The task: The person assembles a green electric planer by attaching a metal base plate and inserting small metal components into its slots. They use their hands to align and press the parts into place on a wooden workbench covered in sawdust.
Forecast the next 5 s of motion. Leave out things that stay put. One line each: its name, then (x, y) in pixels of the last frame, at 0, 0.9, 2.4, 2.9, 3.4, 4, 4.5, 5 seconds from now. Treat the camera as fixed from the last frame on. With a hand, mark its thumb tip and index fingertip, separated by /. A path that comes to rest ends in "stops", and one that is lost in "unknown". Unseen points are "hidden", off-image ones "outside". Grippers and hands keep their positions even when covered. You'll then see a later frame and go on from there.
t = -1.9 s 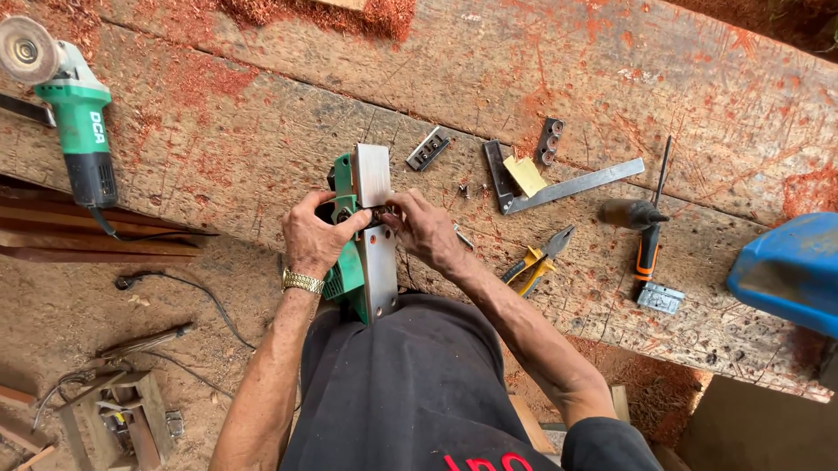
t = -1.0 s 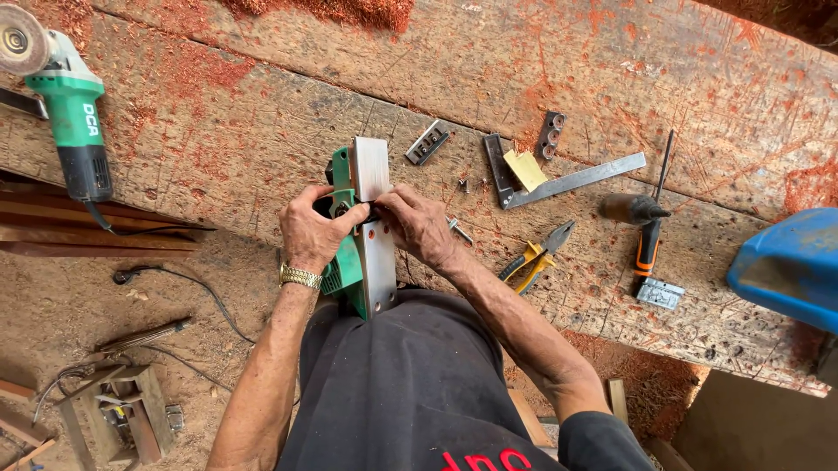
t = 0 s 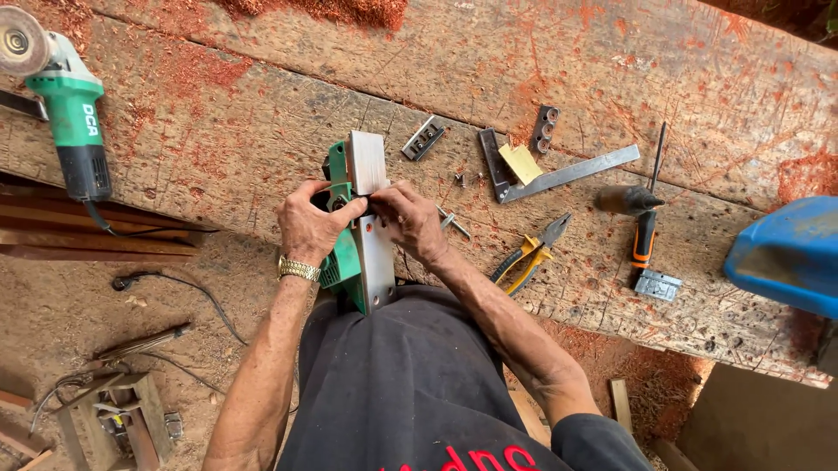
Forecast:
metal T-handle socket wrench: (450, 220) (450, 220) (450, 220) (450, 220) (450, 225) (406, 201) (367, 209) (369, 191)
right hand: (377, 209)/(375, 197) (375, 199)/(381, 197) (373, 205)/(377, 195) (430, 217)/(447, 203) (464, 219)/(461, 224) (404, 213)/(407, 205) (403, 224)/(397, 210) (407, 203)/(405, 208)

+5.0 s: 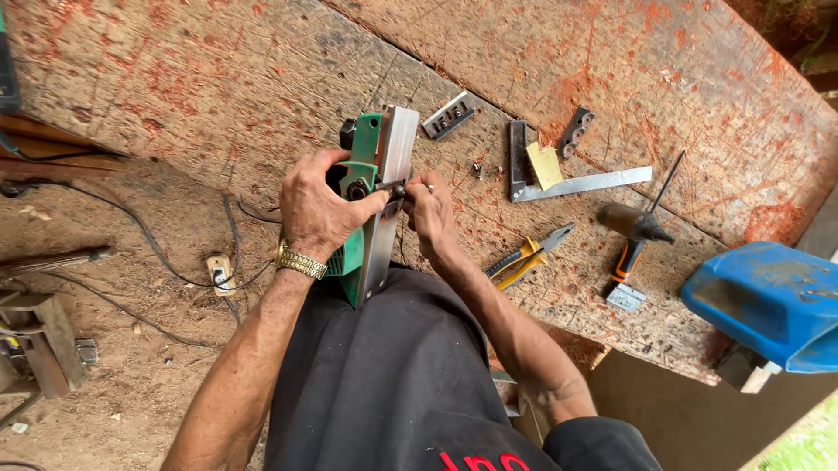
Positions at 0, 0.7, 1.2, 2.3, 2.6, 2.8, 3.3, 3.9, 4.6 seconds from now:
metal T-handle socket wrench: (410, 191) (412, 202) (403, 195) (441, 218) (417, 229) (404, 203) (404, 198) (416, 214) (402, 212)
right hand: (414, 185)/(411, 189) (410, 203)/(411, 193) (407, 204)/(410, 194) (423, 201)/(430, 203) (405, 205)/(409, 199) (407, 202)/(412, 199) (407, 170)/(412, 180) (411, 194)/(413, 191) (393, 196)/(395, 187)

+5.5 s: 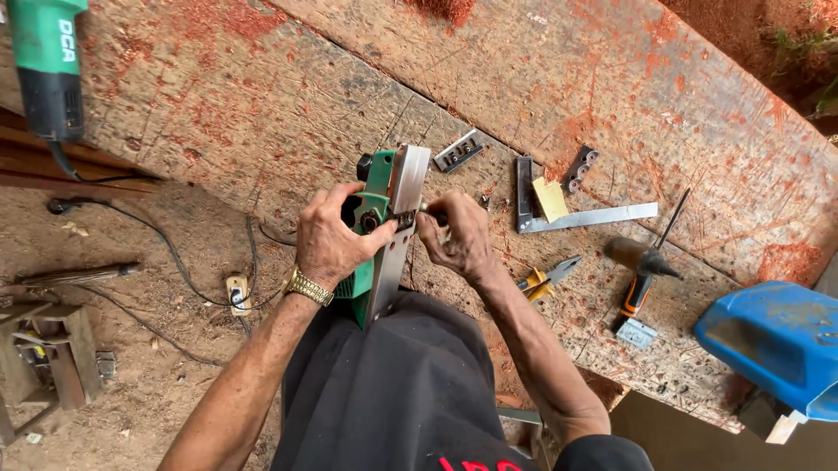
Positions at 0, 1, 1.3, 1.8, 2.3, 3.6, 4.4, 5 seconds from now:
green electric planer: (384, 237) (382, 227) (387, 227) (388, 230) (380, 228) (375, 211) (381, 217) (389, 236)
metal T-handle socket wrench: (437, 225) (426, 219) (423, 217) (412, 222) (401, 227) hidden (464, 238) (484, 254)
left hand: (389, 227)/(357, 186) (389, 231)/(356, 185) (391, 228)/(359, 182) (386, 226)/(353, 177) (383, 224)/(353, 178) (376, 225)/(348, 174) (384, 233)/(310, 191) (360, 264)/(362, 235)
right hand: (422, 216)/(433, 211) (407, 238)/(404, 221) (423, 196)/(415, 211) (435, 209)/(436, 209) (406, 228)/(406, 217) (388, 209)/(406, 225) (442, 254)/(489, 215) (445, 200)/(434, 193)

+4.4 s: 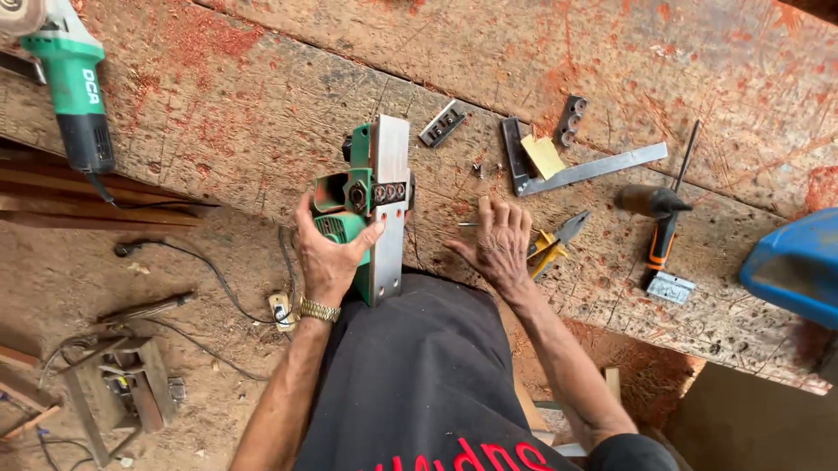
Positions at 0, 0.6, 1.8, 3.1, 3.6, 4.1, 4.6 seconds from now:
green electric planer: (375, 209) (387, 228) (386, 232) (383, 237) (370, 235) (364, 236) (359, 239)
metal T-handle socket wrench: (469, 225) (488, 236) stops
planer blade with slotted holder: (441, 123) (441, 123) (441, 123) (451, 150) (392, 250) (354, 231) (360, 230)
left hand: (379, 224)/(306, 193) (362, 257)/(364, 232) (352, 228)/(342, 203) (357, 233)/(342, 199) (348, 231)/(338, 193) (292, 220)/(345, 195) (295, 215)/(346, 197)
right hand: (445, 241)/(481, 194) (432, 183)/(425, 181) (435, 222)/(425, 179) (447, 159)/(467, 145) (395, 256)/(416, 232) (353, 242)/(386, 228) (354, 230)/(387, 220)

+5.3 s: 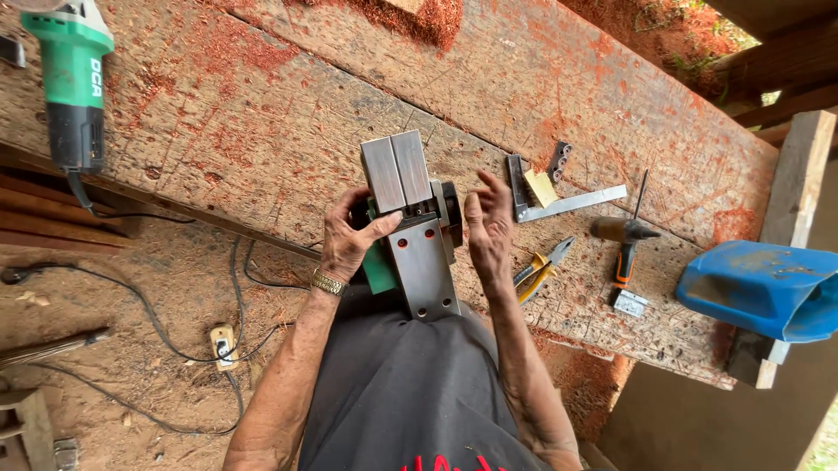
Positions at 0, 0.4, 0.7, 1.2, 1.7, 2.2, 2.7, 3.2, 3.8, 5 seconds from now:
green electric planer: (409, 228) (414, 231) (428, 238) (426, 237) (427, 236) (426, 236) (425, 236) (414, 234) (419, 226) (422, 224)
planer blade with slotted holder: (411, 213) (422, 218) (440, 227) (438, 225) (433, 226) (432, 227) (433, 224) (425, 221) (427, 213) (431, 211)
small yellow brush: (541, 187) (541, 187) (541, 187) (541, 187) (541, 187) (541, 187) (541, 187) (541, 187) (541, 187) (542, 170)
left hand: (397, 219)/(380, 197) (408, 226)/(390, 200) (424, 230)/(409, 201) (422, 230)/(406, 203) (423, 233)/(407, 199) (421, 234)/(406, 202) (418, 232)/(402, 202) (414, 231)/(406, 196) (415, 222)/(407, 192) (420, 219)/(406, 189)
right hand: (469, 194)/(476, 176) (466, 210)/(455, 191) (483, 227)/(476, 204) (472, 224)/(469, 200) (449, 223)/(470, 199) (448, 222)/(469, 200) (446, 222)/(468, 199) (457, 225)/(475, 193) (558, 181)/(578, 130) (543, 187)/(574, 163)

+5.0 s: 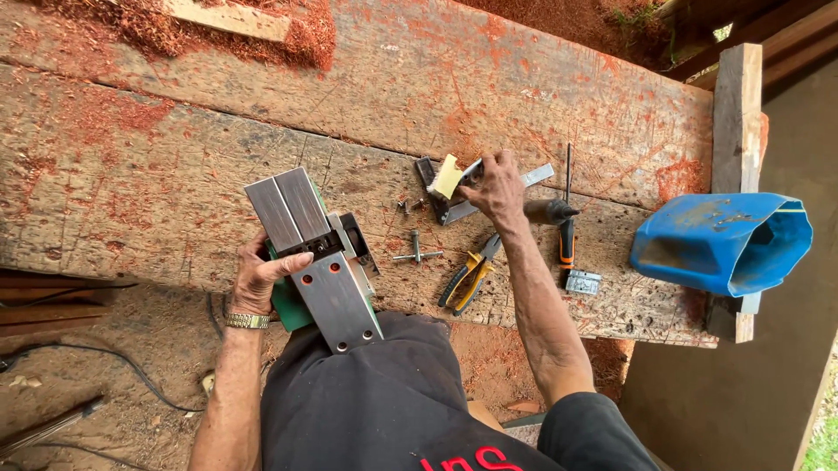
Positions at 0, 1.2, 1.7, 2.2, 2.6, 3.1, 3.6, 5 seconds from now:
green electric planer: (316, 260) (305, 265) (306, 268) (303, 268) (298, 271) (292, 269) (288, 259) (297, 266)
planer blade with slotted holder: (316, 247) (306, 250) (309, 252) (302, 254) (297, 260) (295, 261) hidden hidden
dark three-hole clamp plate: (471, 173) (365, 174) (364, 188) (362, 212) (290, 315) (270, 293) (266, 259) (286, 255)
left hand: (307, 258)/(297, 228) (295, 262)/(289, 228) (295, 261)/(283, 229) (281, 264)/(273, 237) (256, 275)/(268, 238) (219, 263)/(275, 238) (281, 277)/(276, 231) (287, 256)/(275, 224)
right hand: (460, 191)/(485, 162) (365, 167)/(394, 168) (380, 187)/(344, 178) (365, 231)/(386, 172) (303, 332)/(331, 269) (287, 308)/(322, 253) (275, 278)/(309, 239) (405, 209)/(409, 201)

